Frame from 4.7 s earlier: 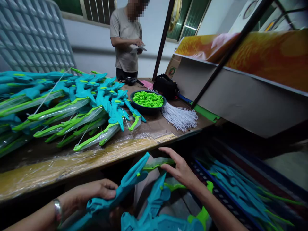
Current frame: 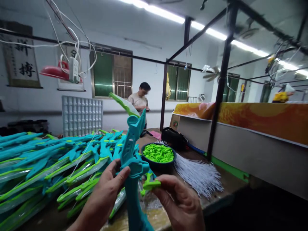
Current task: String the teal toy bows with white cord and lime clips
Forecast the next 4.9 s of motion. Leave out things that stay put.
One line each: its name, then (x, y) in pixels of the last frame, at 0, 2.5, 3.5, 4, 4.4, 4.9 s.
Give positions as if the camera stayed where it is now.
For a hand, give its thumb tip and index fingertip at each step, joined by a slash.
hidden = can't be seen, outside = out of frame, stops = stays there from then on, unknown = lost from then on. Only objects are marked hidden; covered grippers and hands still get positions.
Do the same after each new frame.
teal toy bow with lime limbs: (132, 171) (118, 167) (130, 182) (130, 183) (129, 182) (131, 179)
small lime clip: hidden (159, 149) (134, 185) stops
left hand: (132, 165)/(128, 159) (115, 169)/(124, 176) (134, 192)/(139, 191) (136, 192)/(140, 190) (132, 188)/(139, 190) (133, 183)/(137, 190)
right hand: (154, 188)/(154, 187) (154, 148)/(155, 148) (137, 189)/(137, 182) (138, 190)/(139, 186) (137, 187)/(137, 186) (141, 191)/(149, 160)

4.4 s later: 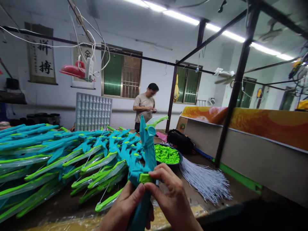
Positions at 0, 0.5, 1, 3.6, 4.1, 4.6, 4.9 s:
teal toy bow with lime limbs: (141, 176) (143, 174) (155, 180) outside outside outside outside
small lime clip: (146, 178) (144, 179) (155, 190) hidden hidden hidden hidden
left hand: (145, 181)/(149, 185) (146, 176)/(147, 184) (163, 188)/(156, 202) outside (214, 223)/(213, 218) outside outside
right hand: (148, 181)/(149, 180) (153, 184)/(161, 157) (162, 185)/(158, 170) (230, 221)/(230, 221) outside outside outside

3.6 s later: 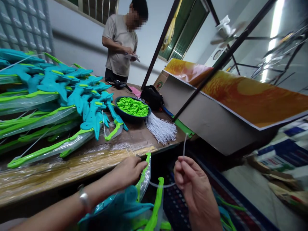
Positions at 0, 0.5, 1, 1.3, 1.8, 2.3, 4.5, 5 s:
teal toy bow with lime limbs: (118, 209) (136, 202) (143, 213) (155, 210) (164, 215) (161, 217) hidden hidden
white cord: (172, 184) (176, 182) (183, 190) (179, 221) (178, 209) (176, 209) outside hidden
left hand: (148, 176)/(144, 181) (163, 159)/(162, 155) (175, 170)/(170, 168) (177, 180)/(173, 174) (186, 181)/(177, 186) (185, 182)/(178, 186) unknown
right hand: (180, 161)/(178, 159) (179, 173)/(174, 174) (185, 185)/(180, 193) (180, 183)/(174, 186) (184, 172)/(179, 174) (185, 172)/(180, 174) unknown

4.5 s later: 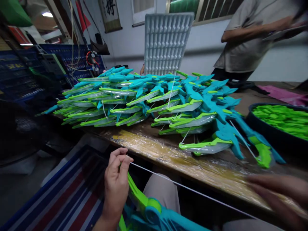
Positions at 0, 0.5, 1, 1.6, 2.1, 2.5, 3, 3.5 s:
teal toy bow with lime limbs: (166, 219) (143, 191) (131, 179) (112, 182) (111, 183) (110, 182) stops
white cord: (193, 191) (134, 160) (121, 166) (109, 177) stops
left hand: (128, 157)/(132, 163) (128, 155)/(132, 158) (113, 157)/(114, 157) (105, 168)/(102, 171) (107, 168)/(104, 169) (105, 168)/(103, 171) stops

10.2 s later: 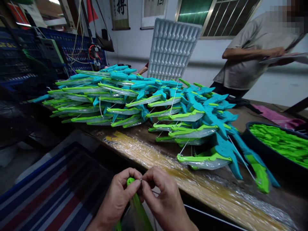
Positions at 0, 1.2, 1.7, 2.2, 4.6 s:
teal toy bow with lime limbs: (141, 215) (142, 216) (143, 221) hidden hidden
white cord: (205, 214) (203, 211) (212, 216) (230, 219) hidden
right hand: (146, 180)/(144, 188) (148, 179)/(145, 188) (141, 180)/(141, 187) (144, 191)/(147, 192) unknown

